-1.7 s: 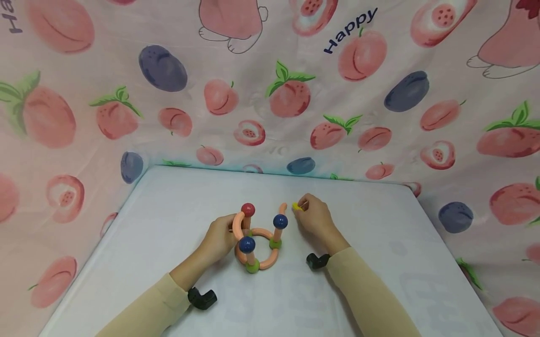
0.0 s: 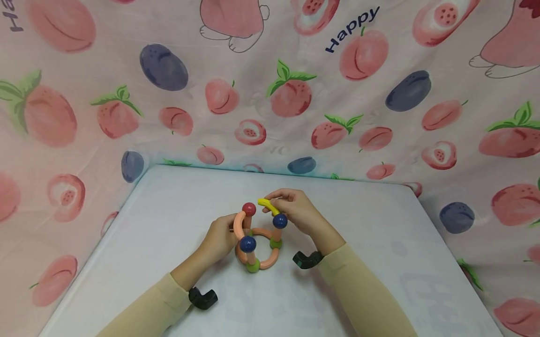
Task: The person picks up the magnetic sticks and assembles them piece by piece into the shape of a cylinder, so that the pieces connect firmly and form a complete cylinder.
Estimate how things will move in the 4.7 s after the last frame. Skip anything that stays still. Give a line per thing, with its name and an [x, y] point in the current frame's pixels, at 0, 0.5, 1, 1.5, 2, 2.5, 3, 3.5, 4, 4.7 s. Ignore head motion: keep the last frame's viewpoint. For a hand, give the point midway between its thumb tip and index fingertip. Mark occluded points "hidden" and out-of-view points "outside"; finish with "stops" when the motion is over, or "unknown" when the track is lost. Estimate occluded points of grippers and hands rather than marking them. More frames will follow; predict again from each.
peach curved magnetic stick: [283, 209] [283, 209] [283, 209] [283, 209] [283, 209] [283, 209] [283, 209] [283, 209] [290, 211] [299, 222]
left hand: [252, 228] [252, 228] [252, 228] [252, 229] [249, 230] [243, 232] [246, 257] [259, 263] [266, 260] [272, 258]
right hand: [269, 200] [267, 201] [266, 202] [270, 200] [288, 210] [291, 221] [295, 217] [281, 211] [287, 217] [300, 217]

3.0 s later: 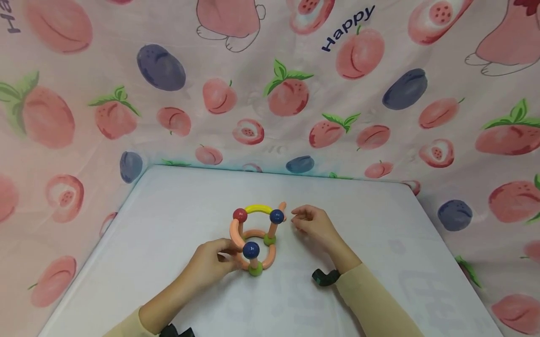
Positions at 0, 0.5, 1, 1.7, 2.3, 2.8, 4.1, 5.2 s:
peach curved magnetic stick: [282, 208] [282, 208] [288, 210] [297, 221] [296, 221] [293, 223] [286, 227] [286, 228]
left hand: [244, 256] [257, 262] [264, 259] [270, 257] [271, 253] stops
right hand: [293, 216] [280, 210] [286, 217] [298, 215] [299, 219] [296, 223] [289, 228] unknown

